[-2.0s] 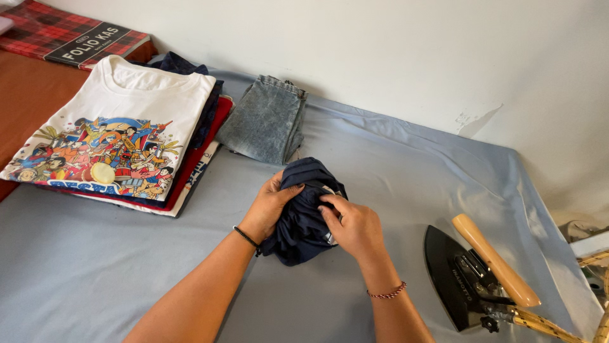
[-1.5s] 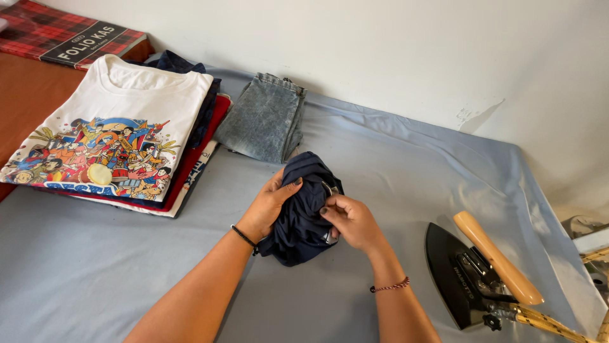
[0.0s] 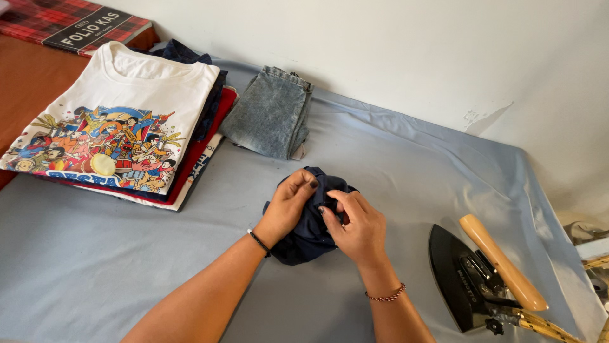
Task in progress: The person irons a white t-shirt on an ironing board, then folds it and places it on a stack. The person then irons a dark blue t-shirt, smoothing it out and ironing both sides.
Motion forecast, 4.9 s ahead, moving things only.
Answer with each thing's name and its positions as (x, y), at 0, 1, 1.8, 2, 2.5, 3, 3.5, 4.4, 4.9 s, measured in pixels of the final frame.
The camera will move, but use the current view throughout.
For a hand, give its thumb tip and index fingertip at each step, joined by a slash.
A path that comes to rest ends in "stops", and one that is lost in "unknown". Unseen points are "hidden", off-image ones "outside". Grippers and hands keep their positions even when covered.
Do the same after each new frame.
dark blue t-shirt: (310, 219) (312, 213) (314, 214) (314, 214) (316, 214) (320, 215) (320, 215) (299, 207) (349, 228)
left hand: (314, 183)/(314, 189) (307, 182)/(306, 179) (310, 185)/(307, 182) (310, 184)/(307, 181) (307, 181)/(303, 178) (318, 208)/(312, 186) (318, 207)/(316, 202) (262, 153)/(266, 158) (324, 223)/(331, 186)
right hand: (323, 208)/(331, 197) (385, 180)/(382, 175) (388, 180)/(388, 187) (395, 179)/(396, 184) (429, 176)/(424, 177) (421, 177)/(413, 179) (390, 177)/(401, 166) (349, 195)/(350, 197) (397, 180)/(388, 181)

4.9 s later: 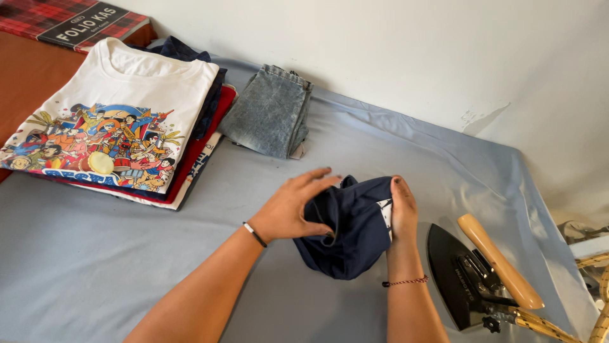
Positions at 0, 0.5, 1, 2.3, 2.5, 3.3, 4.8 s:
dark blue t-shirt: (348, 227) (326, 213) (332, 223) (322, 197) (324, 196) (322, 197) (311, 196)
left hand: (325, 222)/(332, 184) (276, 156)/(284, 158) (304, 181)/(304, 177) (280, 157)/(278, 162) (284, 159)/(283, 164) (315, 202)/(317, 189) (297, 172)/(304, 167)
right hand: (397, 180)/(388, 181) (359, 190)/(366, 184) (358, 191)/(353, 190) (389, 181)/(391, 178) (398, 177)/(400, 174) (373, 184)/(366, 190) (322, 204)/(323, 193)

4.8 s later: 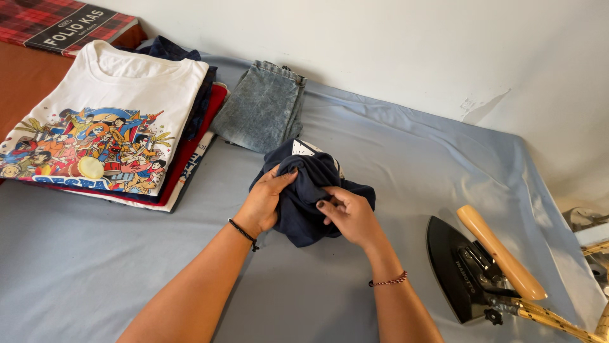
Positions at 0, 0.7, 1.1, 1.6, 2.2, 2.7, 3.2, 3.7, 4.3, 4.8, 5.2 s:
dark blue t-shirt: (308, 194) (309, 196) (308, 199) (317, 195) (314, 199) (322, 208) (313, 203) (333, 182) (324, 178) stops
left hand: (293, 171)/(300, 166) (303, 179)/(306, 166) (306, 179)/(307, 168) (305, 176)/(304, 164) (281, 161)/(279, 149) (258, 159)/(247, 135) (271, 159)/(245, 126) (327, 221)/(328, 196) (332, 215)/(335, 211) (285, 163)/(288, 170) (292, 169)/(293, 173)
right hand: (319, 202)/(320, 191) (340, 190)/(336, 184) (315, 202)/(318, 194) (381, 178)/(376, 177) (382, 176)/(386, 163) (380, 202)/(371, 206) (352, 194)/(357, 185) (400, 172)/(404, 163) (378, 176)/(372, 171) (351, 185)/(362, 172) (361, 180)/(364, 176)

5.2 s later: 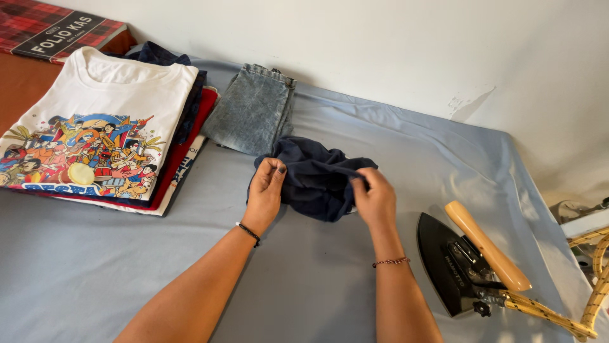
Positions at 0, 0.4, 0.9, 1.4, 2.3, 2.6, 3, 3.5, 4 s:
dark blue t-shirt: (314, 179) (325, 184) (309, 237) (297, 274) (291, 185) (280, 131) (327, 242) (323, 260) (319, 244)
left hand: (285, 169)/(286, 173) (296, 201)/(297, 191) (217, 312)/(223, 293) (158, 326)/(148, 318) (188, 249)/(195, 230) (183, 144)/(164, 148) outside (312, 171)/(302, 164) (298, 138)/(297, 120)
right hand: (352, 179)/(356, 174) (412, 176)/(408, 161) (442, 312)/(434, 294) outside/(444, 341) (427, 160)/(418, 149) (411, 103)/(403, 83) (467, 216)/(449, 212) (392, 241)/(391, 237) (412, 206)/(413, 205)

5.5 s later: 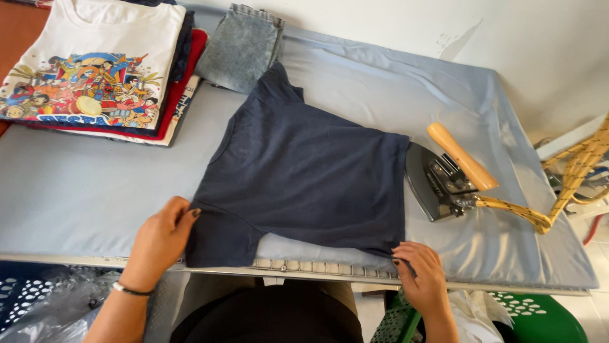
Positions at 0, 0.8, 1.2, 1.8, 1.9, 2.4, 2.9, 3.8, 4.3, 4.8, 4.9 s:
dark blue t-shirt: (300, 176) (298, 206) stops
black iron with wooden handle: (444, 175) (444, 175) (444, 175) (432, 171) (432, 172) (440, 174) (390, 167) (366, 161) (350, 171) (340, 155) (340, 166)
left hand: (196, 211)/(186, 213) (238, 183)/(244, 175) (269, 140)/(267, 118) (251, 137)/(250, 116) stops
right hand: (397, 261)/(397, 254) (360, 235)/(363, 194) (323, 193)/(329, 161) (428, 158)/(445, 135) (435, 161)/(450, 142) (461, 171)/(478, 157) (398, 158)/(404, 140) (377, 156)/(379, 135) (362, 166)/(363, 145) (348, 148)/(353, 128) (349, 159)/(353, 139)

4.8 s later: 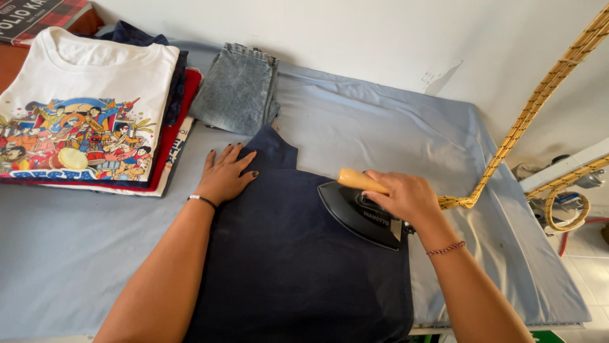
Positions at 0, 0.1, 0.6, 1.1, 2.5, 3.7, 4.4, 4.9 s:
black iron with wooden handle: (364, 208) (364, 219) (377, 285) (358, 210) (326, 203) (282, 200) (264, 204) (275, 288)
left hand: (255, 175)/(254, 153) (255, 174)/(254, 154) (254, 173)/(254, 153) (253, 173)/(252, 152) (248, 165)/(245, 147) (225, 164)/(224, 166) stops
right hand: (364, 195)/(367, 174) (366, 206)/(368, 185) (393, 291)/(384, 262) (358, 193)/(364, 172) (326, 181)/(331, 159) (284, 179)/(288, 155) (278, 189)/(275, 161) (297, 290)/(269, 260)

